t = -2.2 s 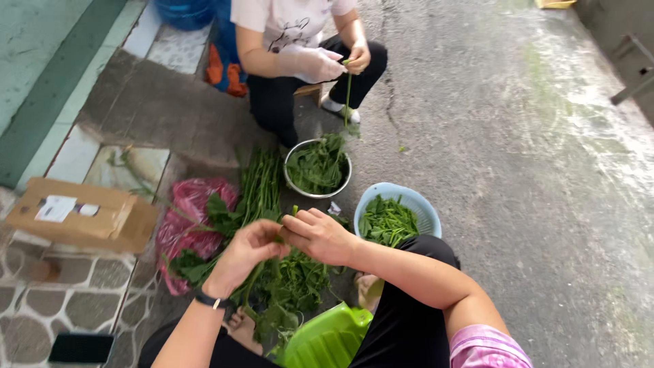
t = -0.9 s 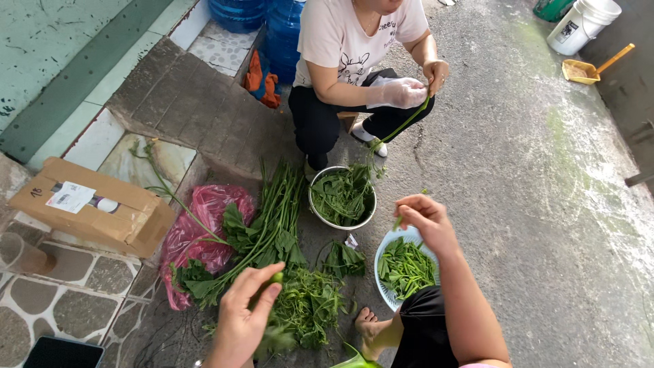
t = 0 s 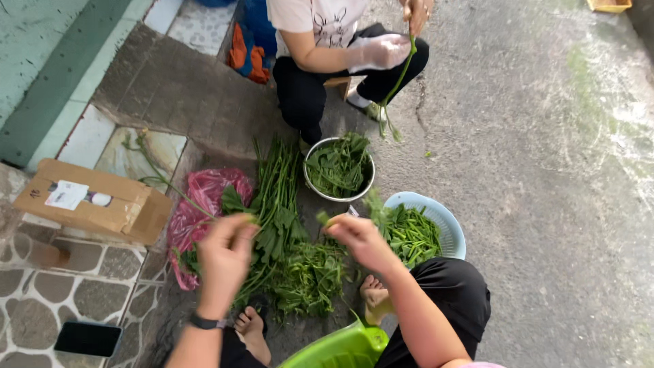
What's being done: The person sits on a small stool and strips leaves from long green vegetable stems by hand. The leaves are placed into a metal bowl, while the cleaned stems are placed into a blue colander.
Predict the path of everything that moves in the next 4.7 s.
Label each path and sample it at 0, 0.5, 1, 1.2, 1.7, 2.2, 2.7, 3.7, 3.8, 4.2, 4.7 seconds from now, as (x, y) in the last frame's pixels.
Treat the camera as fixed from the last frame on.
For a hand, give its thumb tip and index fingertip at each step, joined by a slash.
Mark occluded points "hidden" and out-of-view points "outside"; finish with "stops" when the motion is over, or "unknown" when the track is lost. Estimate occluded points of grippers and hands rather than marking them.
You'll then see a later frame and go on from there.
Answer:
long green vegetable stem: (251, 221) (306, 245) (323, 264) (323, 268) (325, 267) (281, 240) (226, 225) (311, 258) (307, 256) (270, 235) (309, 246)
long green vegetable stem: hidden (285, 279) (315, 277) (314, 286) (302, 281) (233, 247) (202, 246) (289, 273) (281, 268) (246, 251) (284, 258)
left hand: (255, 230)/(253, 221) (306, 251)/(308, 237) (314, 268)/(323, 259) (316, 270)/(321, 263) (323, 267)/(325, 256) (247, 227)/(252, 223) (236, 227)/(229, 222) (308, 260)/(312, 254) (303, 255)/(308, 250) (268, 236)/(269, 230) (303, 254)/(312, 242)
right hand: (328, 233)/(321, 233) (307, 254)/(301, 257) (329, 264)/(323, 259) (329, 267)/(324, 265) (328, 266)/(324, 267) (330, 253)/(328, 253) (333, 267)/(332, 266) (319, 254)/(316, 254) (320, 251)/(317, 251) (314, 251)/(311, 250) (307, 271)/(301, 267)

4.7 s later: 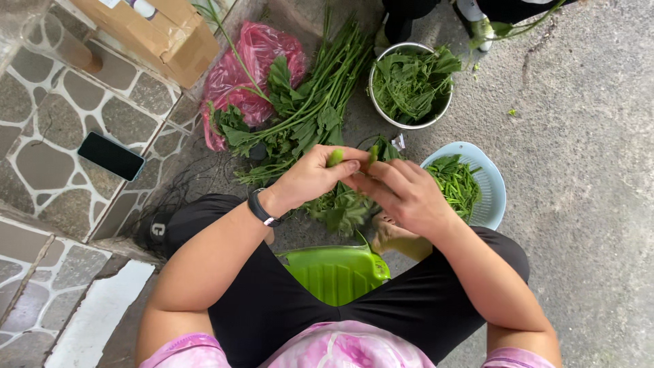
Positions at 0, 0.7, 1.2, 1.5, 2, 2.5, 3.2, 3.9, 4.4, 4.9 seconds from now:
long green vegetable stem: (372, 157) (375, 188) (391, 175) (374, 196) hidden hidden hidden hidden hidden hidden
long green vegetable stem: (335, 159) (343, 174) (351, 172) (351, 174) (352, 165) (297, 147) (263, 139) (383, 149) (420, 169) (418, 180)
left hand: (358, 163)/(373, 154) (369, 189)/(369, 166) (378, 181)/(378, 177) (377, 179)/(378, 182) (369, 175)/(393, 145) (377, 182)/(401, 154) (347, 188)/(358, 179) (359, 182)/(372, 175) (367, 183)/(379, 170) (364, 176)/(370, 195)
right hand: (364, 185)/(356, 177) (399, 189)/(390, 179) (398, 171)/(397, 166) (386, 179)/(383, 174) (464, 167)/(463, 158) (383, 179)/(380, 176) (361, 191)/(359, 186) (366, 192)/(370, 177) stops

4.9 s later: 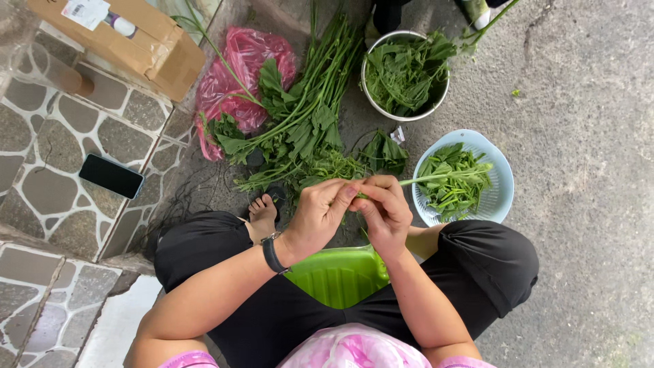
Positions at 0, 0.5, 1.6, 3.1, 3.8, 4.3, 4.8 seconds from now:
long green vegetable stem: (411, 182) (413, 186) (416, 186) (352, 177) (344, 173) (345, 174) (339, 171)
left hand: (353, 183)/(362, 201) (351, 183)/(356, 201) (351, 175)/(362, 187) (351, 180)/(354, 171) (347, 176)/(347, 174) (347, 177)/(348, 173) (343, 173)/(345, 169)
right hand: (360, 197)/(359, 182) (367, 196)/(360, 184) (380, 196)/(369, 192) (345, 193)/(344, 190) (339, 197)/(336, 197) (339, 200)/(339, 202) (341, 206)/(336, 204)

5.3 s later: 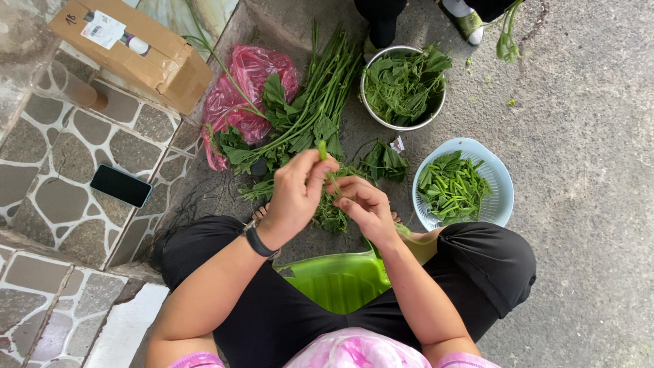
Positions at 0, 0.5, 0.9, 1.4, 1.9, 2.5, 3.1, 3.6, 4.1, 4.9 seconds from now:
long green vegetable stem: (327, 166) (268, 133) (144, 119) (338, 171) (355, 194) (348, 182) (316, 151) (355, 193) (353, 194) (331, 167)
left hand: (327, 161)/(333, 164) (189, 92)/(208, 98) (91, 90)/(97, 83) (326, 171)/(341, 162) (354, 191)/(367, 182) (346, 179)/(358, 174) (313, 155)/(318, 142) (346, 189)/(362, 185) (350, 184)/(360, 179) (331, 160)/(343, 165)
right hand: (336, 201)/(333, 204) (391, 181)/(390, 187) (474, 175)/(466, 168) (356, 185)/(354, 174) (362, 196)/(362, 193) (364, 192)/(360, 190) (419, 189)/(422, 170) (360, 200)/(355, 200) (354, 201)/(352, 201) (368, 221)/(363, 223)

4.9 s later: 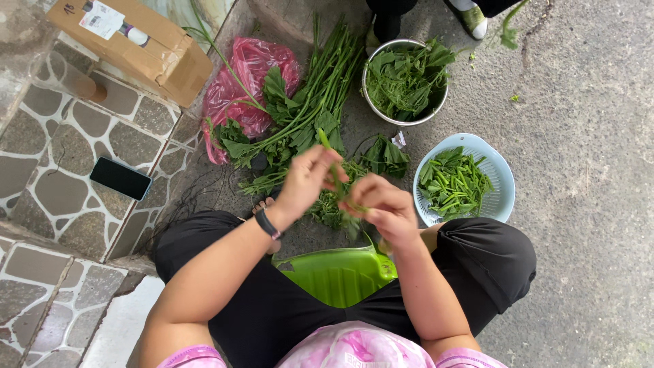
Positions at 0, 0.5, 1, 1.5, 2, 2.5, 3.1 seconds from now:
long green vegetable stem: (331, 162) (324, 131) (360, 158) (368, 185) (372, 188) (380, 186) (372, 168)
left hand: (331, 154)/(343, 159) (320, 146)/(320, 128) (352, 156)/(365, 149) (364, 183)/(374, 185) (371, 186)/(375, 185) (373, 183)/(380, 181) (361, 165)/(377, 160)
right hand: (368, 216)/(363, 218) (336, 206)/(340, 185) (382, 165)/(368, 154) (377, 192)/(376, 178) (433, 168)/(432, 154) (387, 189)/(384, 188) (386, 183)/(379, 183)

